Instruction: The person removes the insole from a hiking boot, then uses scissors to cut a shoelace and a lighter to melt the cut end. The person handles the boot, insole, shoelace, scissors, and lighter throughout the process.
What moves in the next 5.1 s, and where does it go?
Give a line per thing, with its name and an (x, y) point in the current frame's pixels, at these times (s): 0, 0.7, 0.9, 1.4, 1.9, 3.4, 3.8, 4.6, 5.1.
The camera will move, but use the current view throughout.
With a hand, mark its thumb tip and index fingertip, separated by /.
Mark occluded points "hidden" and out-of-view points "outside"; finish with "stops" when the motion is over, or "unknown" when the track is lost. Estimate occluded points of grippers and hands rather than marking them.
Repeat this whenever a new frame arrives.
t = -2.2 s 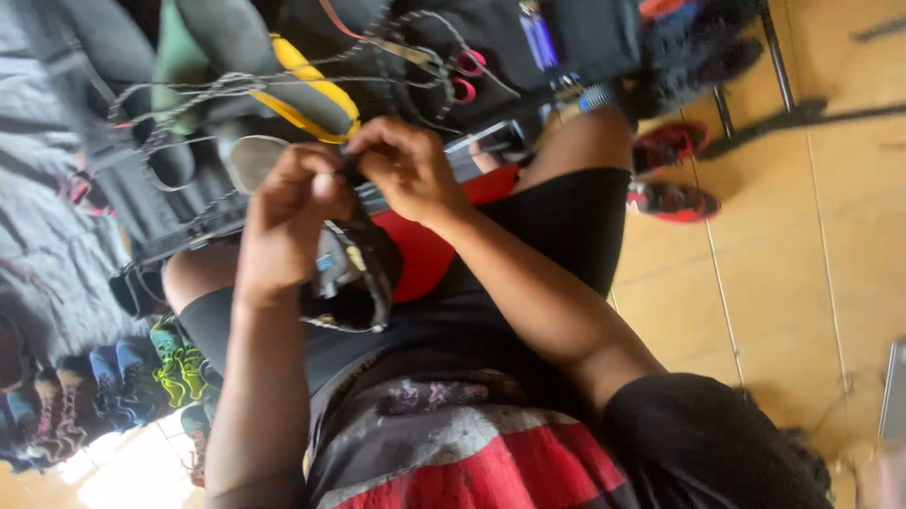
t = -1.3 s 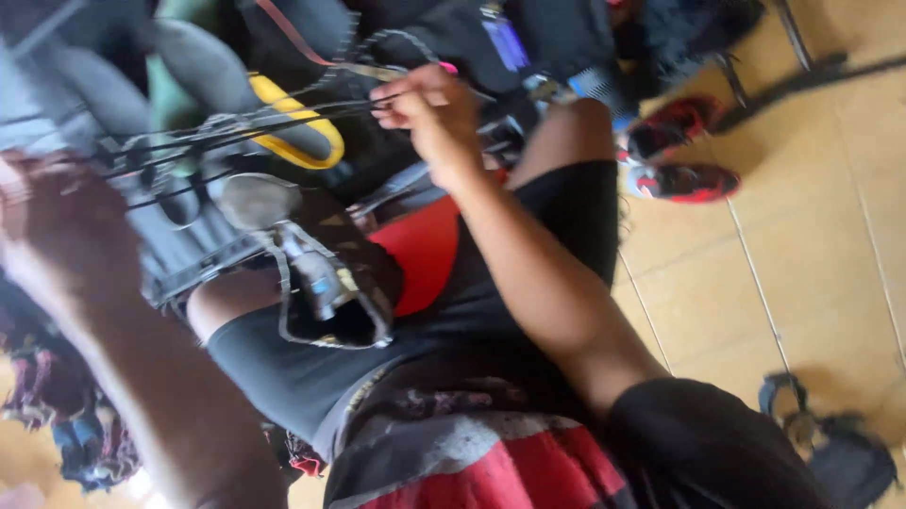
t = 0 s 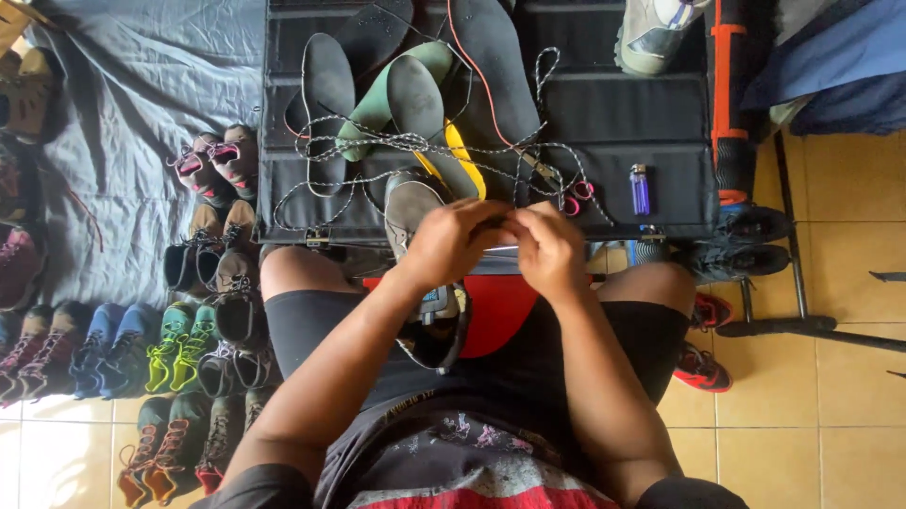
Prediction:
black speckled shoelace: (505, 219) (477, 208) (512, 222) (503, 231) (465, 215) (447, 176) (459, 169) (471, 169) (490, 188)
pink-handled scissors: (558, 184) (558, 184) (558, 184) (558, 184) (553, 176) (619, 201) (613, 177) (503, 223) (503, 216)
left hand: (502, 231)/(505, 214) (412, 197)/(411, 187) (501, 229)/(506, 213) (478, 242)/(480, 245) (452, 226)/(460, 220) (432, 185)/(437, 189) (451, 178)/(456, 182) (464, 174)/(470, 175) (485, 192)/(491, 196)
right hand: (515, 218)/(506, 215) (530, 216)/(525, 225) (516, 227)/(513, 236) (528, 217)/(524, 229) (563, 195)/(565, 194) (638, 239)/(652, 210) (578, 219)/(608, 190) (497, 271)/(489, 241) (495, 262)/(493, 236)

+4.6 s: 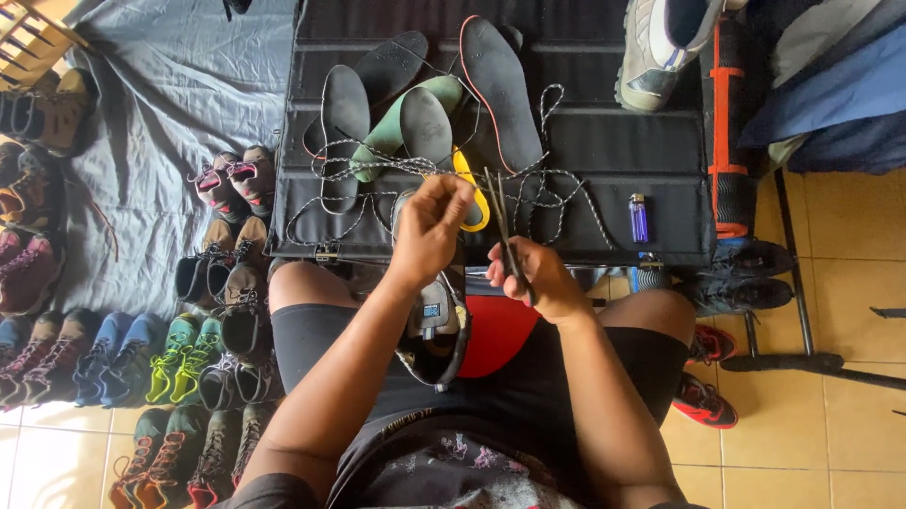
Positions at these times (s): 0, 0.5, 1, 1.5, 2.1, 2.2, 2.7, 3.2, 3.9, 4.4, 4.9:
black speckled shoelace: (477, 188) (495, 206) (494, 210) (493, 210) (483, 214) (457, 208) (390, 191) (395, 204) (451, 163) (495, 229) (472, 208)
pink-handled scissors: (505, 238) (506, 231) (499, 233) (497, 234) (523, 218) (544, 200) (520, 176) (513, 170) stops
left hand: (470, 192)/(476, 194) (490, 210)/(495, 214) (489, 216)/(492, 217) (487, 218)/(492, 220) (473, 219)/(478, 220) (454, 211)/(460, 212) (393, 194)/(398, 203) (392, 204)/(400, 214) (424, 157)/(430, 168) (492, 243)/(496, 251) (497, 261)/(501, 260)
right hand: (498, 286)/(492, 258) (497, 278)/(495, 253) (492, 289)/(495, 258) (488, 289)/(495, 260) (505, 260)/(526, 239) (525, 236)/(558, 221) (559, 221)/(594, 197) (533, 175)/(539, 173) (473, 148)/(476, 146) (488, 212)/(473, 189) (482, 219)/(473, 208)

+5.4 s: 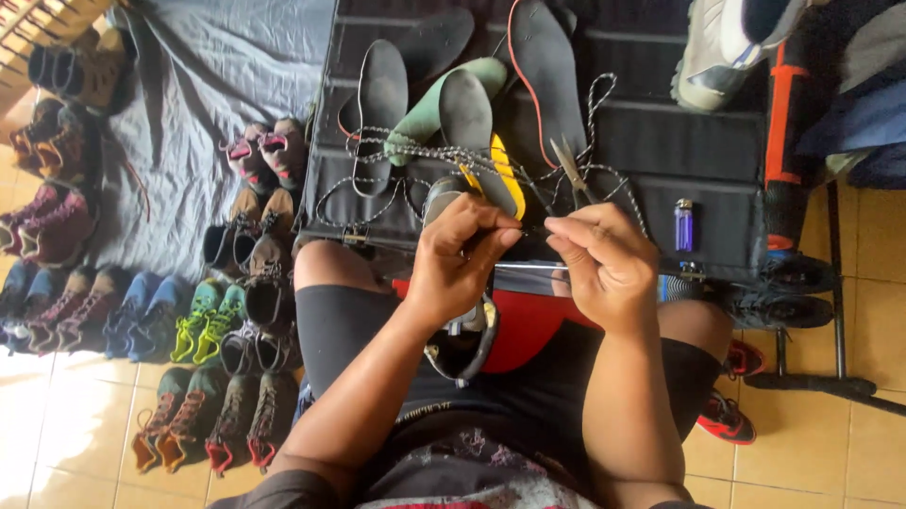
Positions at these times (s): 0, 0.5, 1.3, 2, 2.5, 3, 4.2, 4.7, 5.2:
black speckled shoelace: (532, 230) (533, 237) (551, 218) (541, 192) (503, 171) (541, 206) (524, 198) stops
pink-handled scissors: (575, 178) (575, 178) (575, 178) (575, 181) (586, 194) (636, 180) (539, 231) stops
left hand: (516, 229)/(517, 225) (517, 235)/(523, 240) (528, 230)/(533, 233) (528, 211)/(531, 211) (490, 188)/(496, 193) (534, 223)/(538, 218) (519, 206)/(524, 207) (522, 215)/(528, 216) (519, 213)/(524, 215)
right hand: (550, 230)/(547, 223) (549, 230)/(540, 230) (565, 222)/(530, 208) (579, 221)/(595, 201) (603, 225)/(633, 190) (555, 216)/(576, 195) (530, 314)/(513, 244) (527, 306)/(524, 254) (525, 296)/(531, 260)

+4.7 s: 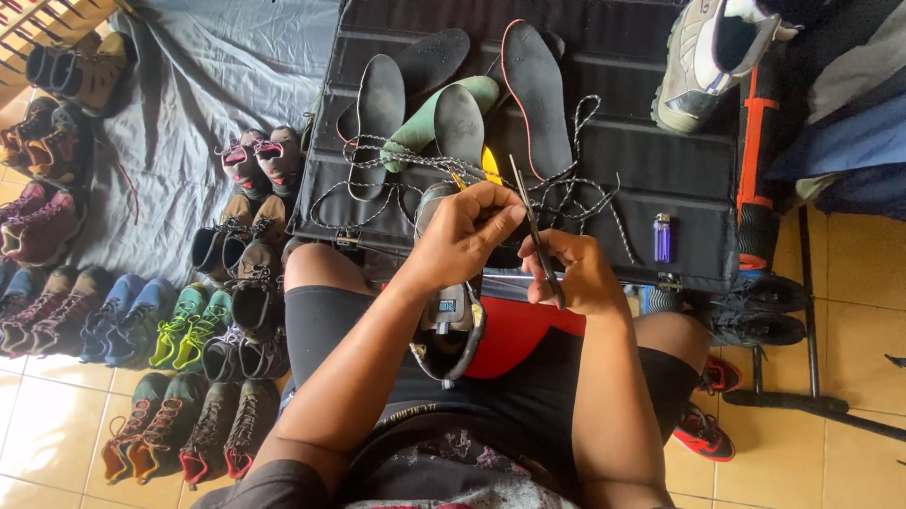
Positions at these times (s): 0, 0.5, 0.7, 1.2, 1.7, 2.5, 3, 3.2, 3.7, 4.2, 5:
black speckled shoelace: (525, 206) (522, 206) (522, 204) (512, 202) (498, 174) (526, 203) (526, 231) (527, 234) (529, 237) (532, 247) (530, 250)
pink-handled scissors: (535, 235) (535, 235) (545, 292) (647, 197) (621, 199) stops
left hand: (519, 217)/(525, 218) (516, 214)/(521, 217) (514, 213)/(520, 217) (509, 208)/(507, 215) (488, 184)/(494, 194) (511, 224)/(514, 220) (513, 240)/(495, 188) (514, 240)/(491, 185) (518, 245)/(496, 186) (520, 251)/(506, 187) (520, 254)/(523, 205)
right hand: (521, 307)/(519, 257) (519, 298)/(525, 263) (531, 281)/(541, 253) (617, 227)/(653, 227) (601, 234)/(615, 222) (564, 218)/(564, 202) (543, 233)/(539, 227) (545, 233)/(539, 230) (540, 238)/(537, 234) (537, 244)/(532, 232) (535, 240)/(528, 247)

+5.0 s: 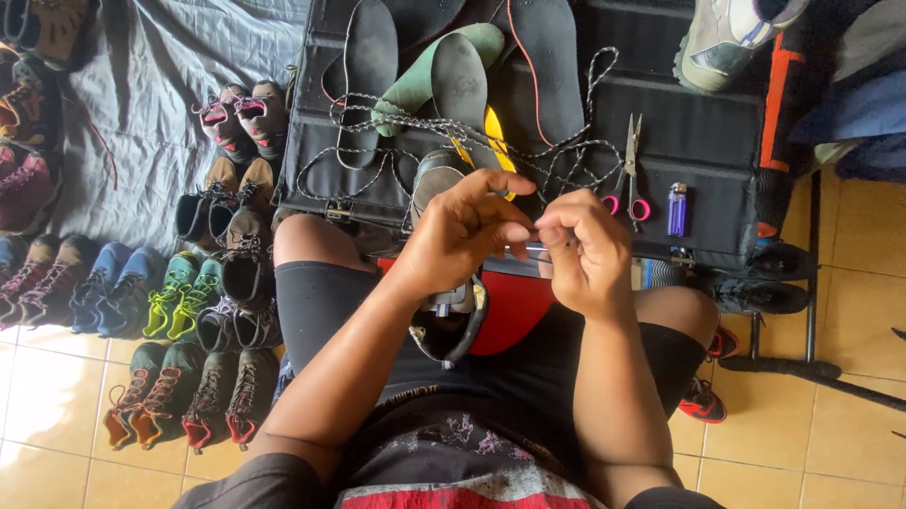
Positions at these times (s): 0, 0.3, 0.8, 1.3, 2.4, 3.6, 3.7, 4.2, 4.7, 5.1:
black speckled shoelace: (535, 230) (537, 220) (564, 214) (538, 190) (544, 202) (541, 186) (542, 186) (542, 190) (539, 190) (545, 197)
purple lighter: (677, 209) (677, 209) (677, 209) (680, 190) (594, 208) (564, 201) (560, 197) (557, 197) (560, 196) (600, 212)
left hand: (523, 235)/(527, 179) (522, 228)/(512, 162) (549, 228)/(545, 171) (527, 199)/(500, 133) (531, 208)/(534, 198) (527, 189)/(526, 191) (528, 190)/(527, 190) (525, 192)/(526, 194) (524, 193)/(523, 197) (526, 195)/(523, 203)
right hand: (540, 220)/(532, 228) (551, 207)/(541, 217) (598, 195)/(559, 180) (664, 181)/(678, 176) (549, 199)/(556, 200) (544, 202)/(538, 222) (541, 203)/(537, 220) (541, 204)/(538, 214) (520, 218)/(533, 206) (546, 207)/(557, 185)

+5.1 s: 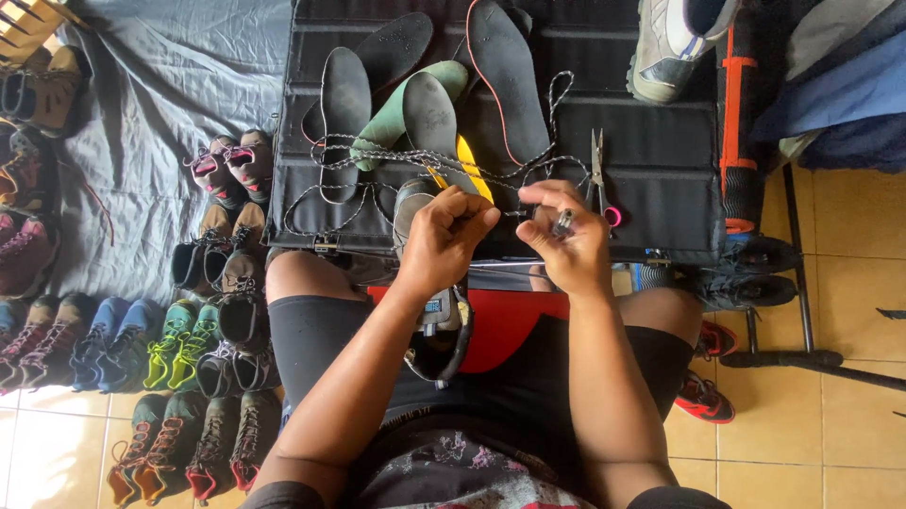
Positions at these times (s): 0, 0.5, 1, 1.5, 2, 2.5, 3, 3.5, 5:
black speckled shoelace: (511, 213) (511, 217) (510, 217) (495, 200) (505, 210) (490, 179) (432, 186) (482, 248) (480, 212)
purple lighter: (562, 223) (560, 231) (561, 233) (642, 201) (651, 211) stops
left hand: (493, 214)/(492, 221) (494, 217)/(493, 227) (496, 217)/(493, 227) (485, 203)/(487, 210) (503, 216)/(504, 216) (458, 191)/(444, 158) (417, 146)/(353, 105) (468, 207)/(468, 204) (456, 188)/(467, 190)
right hand: (514, 223)/(522, 202) (509, 228)/(525, 193) (518, 213)/(523, 215) (636, 205)/(653, 194) (504, 217)/(505, 201) (566, 194)/(562, 196) (492, 247)/(489, 248) (523, 203)/(520, 206) (496, 225)/(496, 217)

